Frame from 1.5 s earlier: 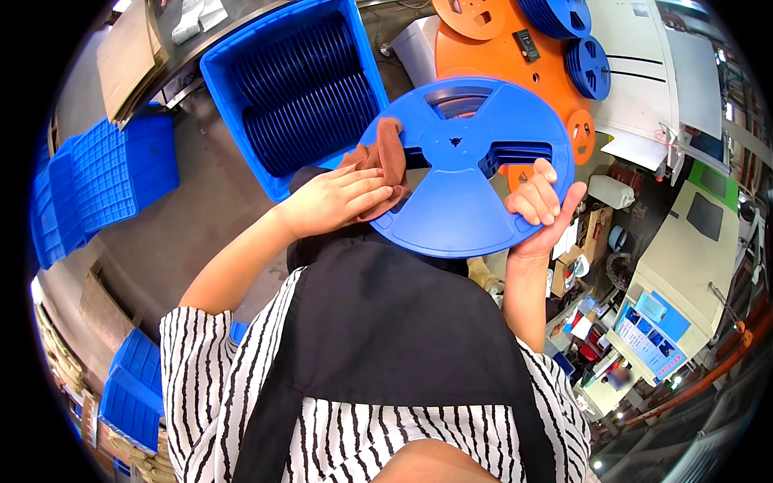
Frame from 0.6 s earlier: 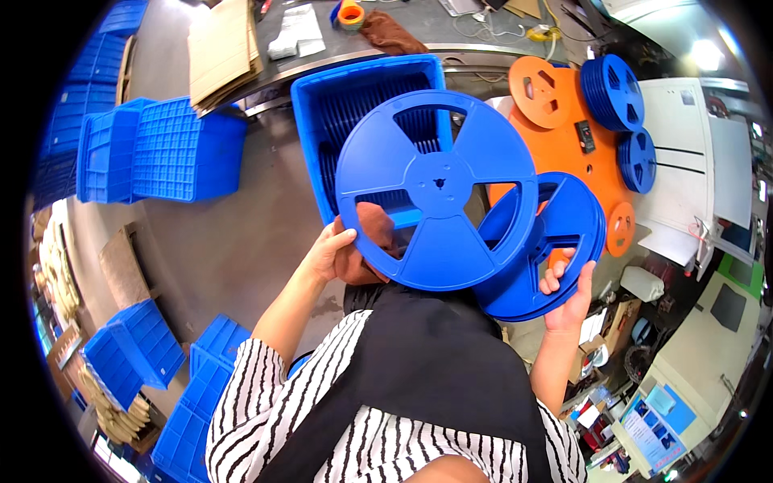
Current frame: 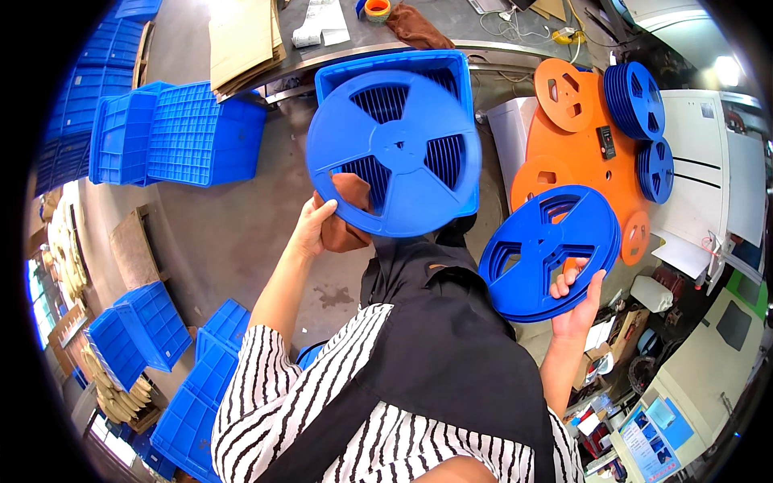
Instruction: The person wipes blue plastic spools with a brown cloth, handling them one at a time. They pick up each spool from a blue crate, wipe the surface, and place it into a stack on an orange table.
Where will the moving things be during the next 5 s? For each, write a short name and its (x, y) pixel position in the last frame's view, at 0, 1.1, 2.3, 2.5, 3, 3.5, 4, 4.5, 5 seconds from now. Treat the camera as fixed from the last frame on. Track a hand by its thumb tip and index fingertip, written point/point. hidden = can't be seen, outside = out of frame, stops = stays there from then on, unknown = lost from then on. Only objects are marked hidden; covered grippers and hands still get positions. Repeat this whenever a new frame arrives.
brown cloth: (344, 215) (333, 153) (352, 177) (391, 155) (469, 173) (451, 222) (443, 215) (390, 219) (351, 202)
blue plastic spool: (397, 147) (334, 130) (341, 126) hidden hidden hidden hidden hidden hidden
blue plastic spool: (547, 246) (544, 239) (550, 213) (532, 202) (512, 222) (510, 217) (517, 202) (457, 171) (392, 167)
blue plastic spool: (551, 252) (548, 245) hidden hidden hidden hidden (522, 211) (544, 230) (531, 225)
left hand: (337, 201)/(345, 187) (328, 152)/(324, 148) (346, 167)/(351, 159) (389, 168)/(395, 147) (484, 233)/(500, 190) (426, 279)/(457, 258) (431, 253)/(447, 242) (368, 219)/(380, 198) (340, 205)/(352, 194)
right hand: (604, 271)/(581, 260) (602, 272)/(578, 262) (628, 283)/(602, 260) (625, 281)/(599, 267) (611, 283)/(581, 283) (618, 262)/(593, 253) (634, 221)/(586, 197) (591, 241)/(569, 232) (586, 247)/(561, 235)

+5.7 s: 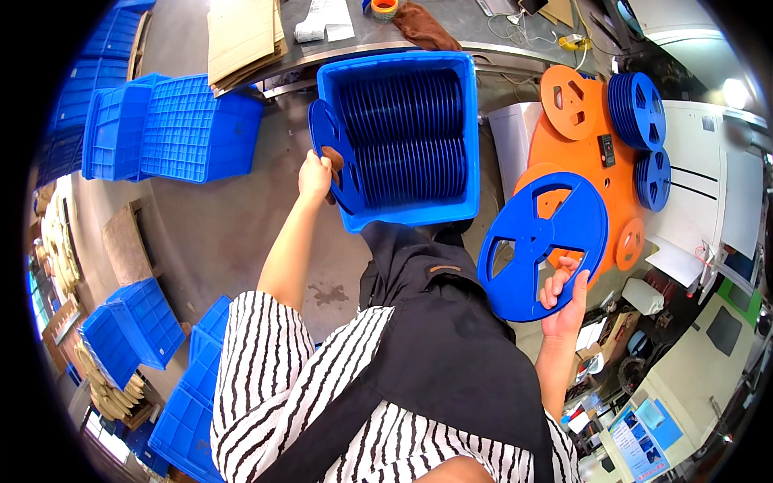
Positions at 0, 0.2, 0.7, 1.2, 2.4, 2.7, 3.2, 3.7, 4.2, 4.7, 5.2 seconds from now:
brown cloth: (332, 165) (331, 157) (337, 146) (342, 139) (328, 164) (345, 198) (435, 156) (531, 224) (473, 220) (429, 236) (390, 232)
blue plastic spool: (335, 155) (332, 148) (337, 137) (341, 132) (342, 149) hidden hidden hidden hidden hidden hidden
blue plastic spool: (540, 239) (542, 244) (545, 250) (543, 246) (540, 238) (543, 229) (538, 215) (521, 230) (560, 220) (510, 184) (468, 172)
left hand: (323, 158)/(323, 158) (323, 149)/(319, 150) (330, 144)/(331, 142) (338, 142)/(338, 138) (334, 165)/(328, 162) (333, 187)/(335, 185) (438, 181)/(447, 159) (524, 282)/(552, 261) (450, 258)/(488, 242) (426, 212)/(430, 203) (377, 212)/(384, 200)
right hand: (590, 271)/(564, 259) (590, 275)/(566, 263) (591, 284)/(568, 273) (589, 279)/(565, 269) (587, 270)/(564, 258) (573, 268)/(566, 254) (593, 296)/(582, 288) (585, 305)/(571, 309) (630, 285)/(615, 286) (634, 274)/(606, 237) (576, 263)/(560, 250)

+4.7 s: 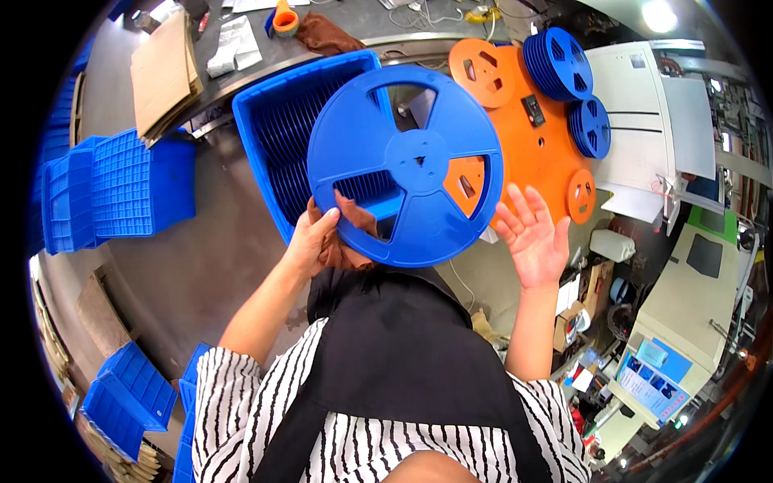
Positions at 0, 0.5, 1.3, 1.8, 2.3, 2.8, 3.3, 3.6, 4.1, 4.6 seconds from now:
brown cloth: (347, 232) (312, 238) (259, 201) (253, 180) (260, 181) (285, 265) (305, 222) (340, 226) (403, 236) (382, 205)
blue plastic spool: (415, 162) (373, 161) (258, 180) (255, 168) (259, 162) hidden hidden hidden hidden hidden
stack of blue plastic spools: (563, 63) (563, 63) (563, 63) (563, 63) (563, 63) (563, 63) (563, 63) (563, 63) (564, 67) (556, 93)
left hand: (337, 210)/(341, 200) (295, 221)/(301, 209) (251, 192)/(255, 192) (249, 176)/(252, 177) (255, 174)/(258, 172) (282, 249)/(281, 249) (304, 208)/(306, 207) (380, 226)/(378, 227) (410, 237)/(405, 236) (382, 209)/(382, 211)
right hand: (572, 218)/(530, 188) (512, 225)/(491, 216) (491, 241)/(475, 235) (496, 243)/(480, 235) (497, 240)/(480, 233) (496, 218)/(478, 213) (514, 176)/(503, 176) (520, 122)/(520, 123) (535, 64)/(550, 54) (588, 112)/(580, 109)

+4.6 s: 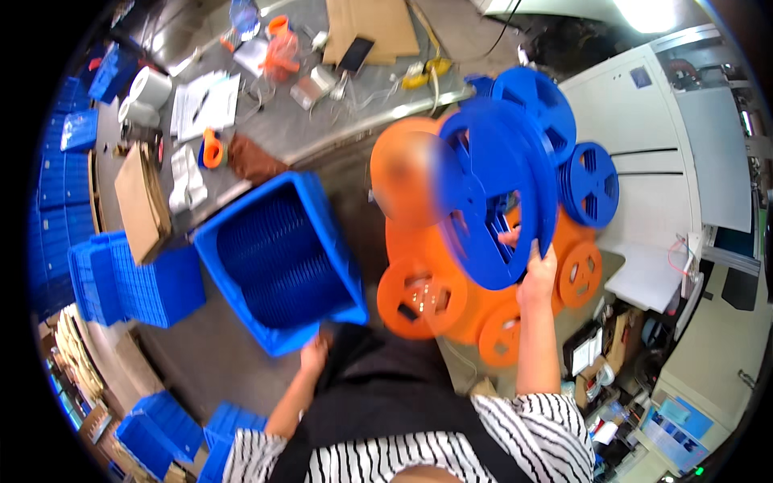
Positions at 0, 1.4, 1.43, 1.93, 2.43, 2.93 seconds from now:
brown cloth: (326, 334) (220, 375) (221, 375) (236, 381) (237, 392) (252, 407)
stack of blue plastic spools: (495, 196) (285, 373) (286, 373) (299, 367) (312, 350) (286, 350)
left hand: (325, 340)/(327, 340) (248, 392)/(222, 371) (255, 397)/(231, 375) (260, 404)/(253, 386) (233, 397)/(236, 389) (267, 420)/(262, 412)
right hand: (530, 236)/(521, 230) (311, 430)/(303, 442) (312, 429)/(305, 441) (333, 420)/(319, 433) (357, 405)/(331, 419) (302, 411)/(274, 407)

